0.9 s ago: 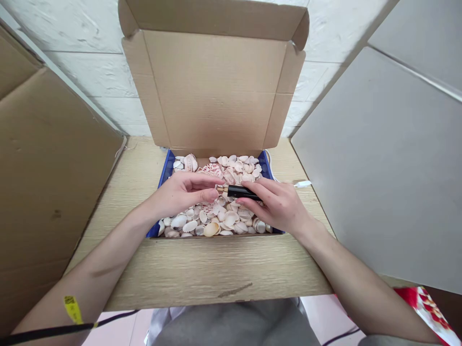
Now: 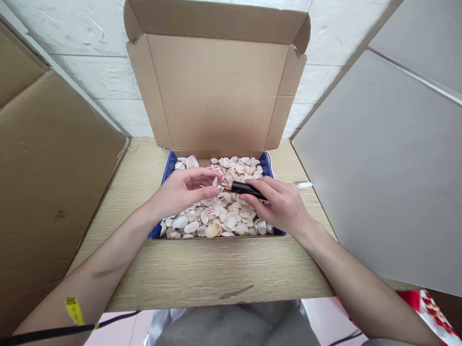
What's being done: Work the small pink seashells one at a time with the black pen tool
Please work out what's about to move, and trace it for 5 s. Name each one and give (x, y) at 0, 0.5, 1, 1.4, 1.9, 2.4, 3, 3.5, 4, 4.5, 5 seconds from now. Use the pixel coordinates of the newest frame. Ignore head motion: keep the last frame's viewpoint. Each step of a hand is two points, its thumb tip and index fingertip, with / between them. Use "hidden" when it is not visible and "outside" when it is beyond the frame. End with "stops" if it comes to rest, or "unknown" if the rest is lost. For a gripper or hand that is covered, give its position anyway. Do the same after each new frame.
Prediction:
black pen tool with brass tip: (248, 189) (246, 191) (246, 192) (251, 184) (252, 181) (255, 178) (254, 183) (254, 181) (252, 185) stops
small pale oval seashell: (215, 182) (215, 182) (215, 183) (209, 173) (212, 178) (215, 186) (214, 186) (216, 190) (211, 181) (215, 189) (214, 187)
left hand: (223, 190)/(222, 179) (223, 187)/(225, 178) (223, 194)/(225, 176) (219, 180)/(218, 162) (220, 184)/(223, 168) (220, 194)/(225, 178) (219, 193)/(225, 179) (220, 200)/(227, 186) (219, 189)/(222, 171) (221, 200)/(227, 184) (220, 196)/(224, 176)
right hand: (242, 196)/(246, 185) (242, 198)/(245, 186) (242, 198)/(244, 186) (245, 190)/(249, 178) (247, 187)/(249, 174) (253, 183)/(252, 172) (249, 189)/(251, 177) (253, 185)/(252, 175) (247, 192)/(250, 179) (255, 188)/(250, 179) (246, 192)/(247, 179)

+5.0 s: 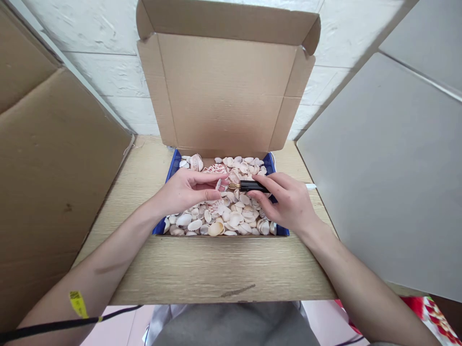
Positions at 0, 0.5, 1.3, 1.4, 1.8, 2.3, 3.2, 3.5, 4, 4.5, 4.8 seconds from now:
black pen tool with brass tip: (255, 186) (249, 194) (259, 178) (260, 178) (260, 179) (259, 178) (258, 180) (258, 180) (260, 178) (253, 187) (253, 187)
left hand: (224, 195)/(228, 175) (228, 203)/(232, 183) (216, 172)/(219, 168) (216, 173)/(218, 180) (221, 181)/(220, 180) (213, 186)/(223, 184) (209, 208)/(207, 209) (212, 205)/(212, 208) (217, 203)/(217, 200) (216, 173)/(216, 180) (220, 176)/(216, 187)
right hand: (250, 191)/(252, 179) (244, 202)/(245, 187) (254, 183)/(257, 173) (254, 182)/(257, 173) (254, 182)/(257, 174) (254, 183)/(257, 174) (253, 185)/(254, 176) (252, 185)/(255, 175) (254, 183)/(256, 175) (250, 192)/(250, 182) (249, 192)/(250, 182)

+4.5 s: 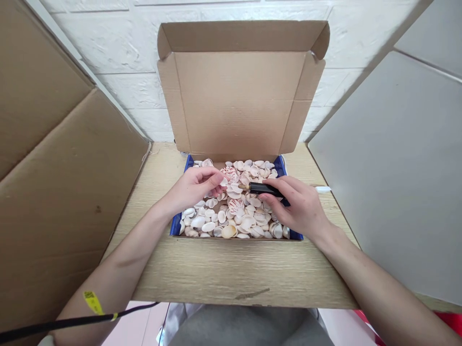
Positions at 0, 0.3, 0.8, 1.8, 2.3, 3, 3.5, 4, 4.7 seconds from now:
tiny pink seashell: (224, 182) (227, 185) (226, 184) (231, 188) (231, 189) (230, 193) (232, 192) (229, 190) (232, 195)
left hand: (228, 176)/(228, 183) (233, 179)/(229, 190) (230, 177)/(233, 186) (235, 190)/(237, 185) (235, 192)/(236, 186) (235, 197)/(236, 193) (236, 195)/(236, 197) (234, 193)/(236, 190) (234, 198)/(234, 203)

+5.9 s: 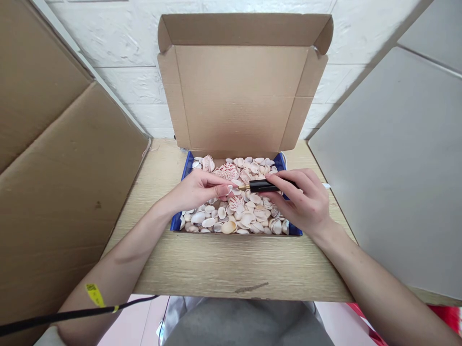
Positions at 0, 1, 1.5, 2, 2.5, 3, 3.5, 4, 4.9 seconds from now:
black pen tool with brass tip: (266, 185) (264, 188) (260, 193) (257, 193) (258, 189) (263, 183) (265, 182) (269, 178) (267, 179)
tiny pink seashell: (231, 187) (234, 192) (233, 191) (233, 192) (236, 188) (235, 184) (235, 183) (231, 180) (231, 177)
left hand: (234, 191)/(238, 189) (236, 195)/(241, 195) (235, 196)/(240, 189) (238, 199)/(241, 187) (238, 191)/(239, 188) (237, 185)/(237, 186) (240, 188)/(237, 187) (237, 185)/(233, 182) (236, 180)/(233, 180)
right hand: (265, 190)/(266, 177) (263, 191)/(263, 181) (256, 201)/(259, 185) (258, 200)/(255, 185) (260, 195)/(257, 181) (265, 187)/(261, 175) (266, 186)/(264, 175) (269, 183)/(268, 171) (266, 185)/(267, 172)

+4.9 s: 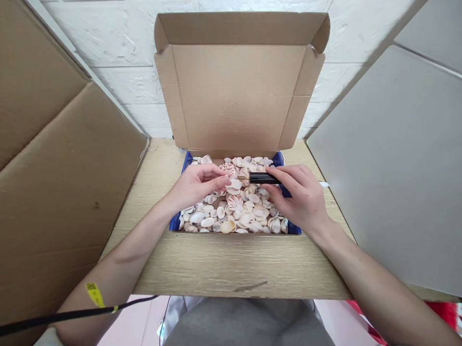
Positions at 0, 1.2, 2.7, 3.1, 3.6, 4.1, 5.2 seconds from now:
black pen tool with brass tip: (266, 178) (264, 184) (264, 184) (264, 182) (263, 187) (264, 184) (261, 189)
tiny pink seashell: (229, 177) (231, 186) (231, 185) (230, 185) (230, 183) (230, 185) (232, 186)
left hand: (235, 179)/(231, 180) (234, 189)/(232, 190) (234, 188)/(232, 191) (234, 186)/(230, 191) (234, 184)/(230, 190) (234, 188)/(230, 193) (235, 191)/(233, 192)
right hand: (265, 184)/(265, 171) (263, 188)/(262, 176) (264, 189)/(262, 176) (261, 188)/(265, 176) (261, 193)/(261, 179) (260, 190)/(265, 177) (257, 197)/(260, 183)

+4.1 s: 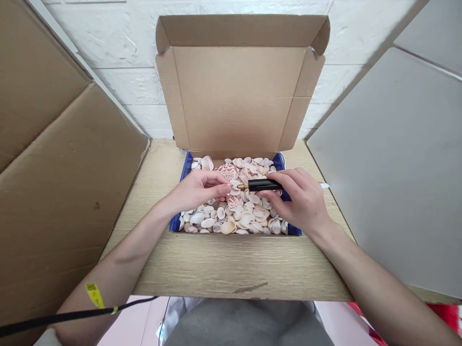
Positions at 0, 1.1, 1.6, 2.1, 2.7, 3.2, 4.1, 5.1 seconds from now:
black pen tool with brass tip: (264, 185) (261, 190) (257, 197) (257, 195) (262, 186) (265, 181) stops
tiny pink seashell: (230, 185) (232, 187) (234, 192) (232, 192) (232, 179) (229, 176) (231, 183) (232, 184)
left hand: (234, 189)/(230, 194) (235, 192)/(233, 193) (237, 196)/(237, 190) (235, 200)/(239, 189) (234, 182)/(236, 180) (234, 178)/(233, 177) (236, 187)/(232, 186) (237, 186)/(232, 188)
right hand: (260, 191)/(265, 178) (257, 198)/(261, 184) (253, 207)/(256, 192) (254, 202)/(258, 190) (259, 193)/(263, 181) (262, 187)/(265, 177) stops

